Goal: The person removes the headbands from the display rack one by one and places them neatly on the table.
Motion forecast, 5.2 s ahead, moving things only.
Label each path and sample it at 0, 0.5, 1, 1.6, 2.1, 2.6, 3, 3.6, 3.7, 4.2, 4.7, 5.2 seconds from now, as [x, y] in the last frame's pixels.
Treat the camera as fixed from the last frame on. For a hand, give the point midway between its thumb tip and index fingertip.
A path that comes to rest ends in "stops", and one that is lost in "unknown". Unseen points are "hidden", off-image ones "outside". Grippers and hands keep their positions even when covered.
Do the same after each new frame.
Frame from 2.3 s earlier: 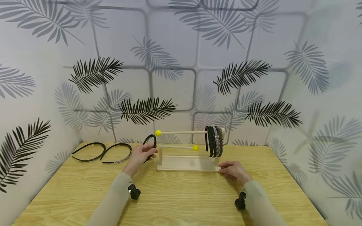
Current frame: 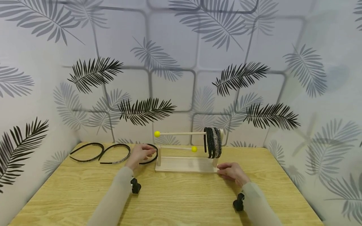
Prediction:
black toothed headband: [209, 142] [209, 142] [209, 142] [209, 142] [209, 142] [209, 142] [209, 142] [209, 142] [209, 142] [210, 141] [209, 141] [199, 141]
left hand: [158, 147] [158, 144] [166, 144] [176, 145] [187, 146] [192, 146] [199, 144] [206, 146] [207, 145] [210, 146] [212, 148] [204, 146]

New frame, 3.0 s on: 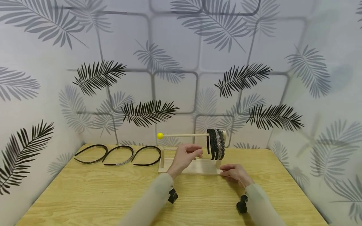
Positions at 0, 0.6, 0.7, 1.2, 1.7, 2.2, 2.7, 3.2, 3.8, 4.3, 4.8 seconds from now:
black toothed headband: [212, 143] [212, 143] [212, 143] [212, 143] [212, 143] [202, 142] [192, 142] [183, 140] [175, 138] [168, 138] [163, 138]
left hand: [202, 146] [209, 147] [210, 147] [213, 147] [215, 149] [207, 147] [196, 148] [188, 146] [180, 144] [171, 139] [166, 138]

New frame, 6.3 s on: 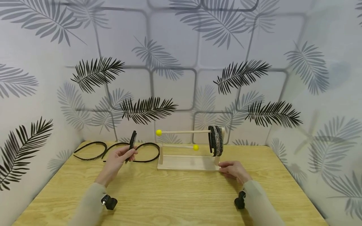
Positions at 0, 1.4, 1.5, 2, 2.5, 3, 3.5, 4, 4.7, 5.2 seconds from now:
black toothed headband: [132, 144] [101, 163] [100, 165] [84, 173] [78, 176] [76, 174] stops
left hand: [141, 147] [109, 166] [107, 167] [99, 173] [94, 175] [92, 175] [94, 175] [94, 176] [95, 172] [106, 164]

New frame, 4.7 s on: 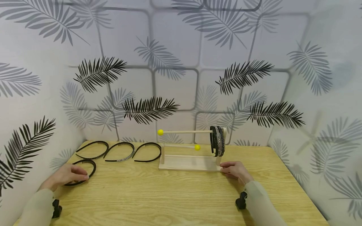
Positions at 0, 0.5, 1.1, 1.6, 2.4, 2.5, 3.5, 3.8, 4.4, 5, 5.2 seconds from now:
left hand: [97, 171] [108, 163] [122, 158] [131, 155] [142, 151] [147, 151] [161, 149] [165, 145] [175, 144] [187, 144] [190, 145]

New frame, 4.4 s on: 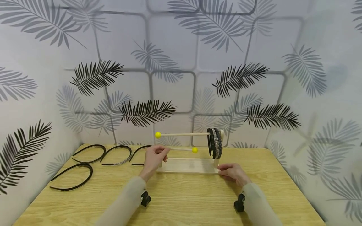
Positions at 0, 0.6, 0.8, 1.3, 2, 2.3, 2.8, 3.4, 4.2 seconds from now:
black toothed headband: [212, 143] [212, 143] [212, 143] [212, 143] [212, 143] [212, 142] [210, 143] [200, 143] [189, 139]
left hand: [172, 147] [185, 146] [188, 147] [198, 148] [210, 148] [214, 148] [212, 146] [205, 144] [191, 142]

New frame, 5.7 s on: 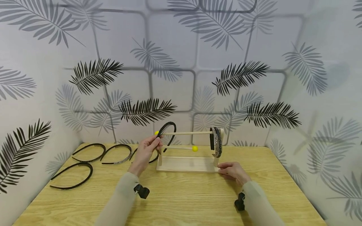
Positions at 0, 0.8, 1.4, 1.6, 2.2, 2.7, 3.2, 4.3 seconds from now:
black toothed headband: [166, 134] [161, 132] [152, 136] [149, 139] [141, 146] [134, 149] [126, 158] [115, 170]
left hand: [165, 136] [159, 135] [156, 138] [154, 139] [147, 145] [139, 147] [133, 155] [125, 168]

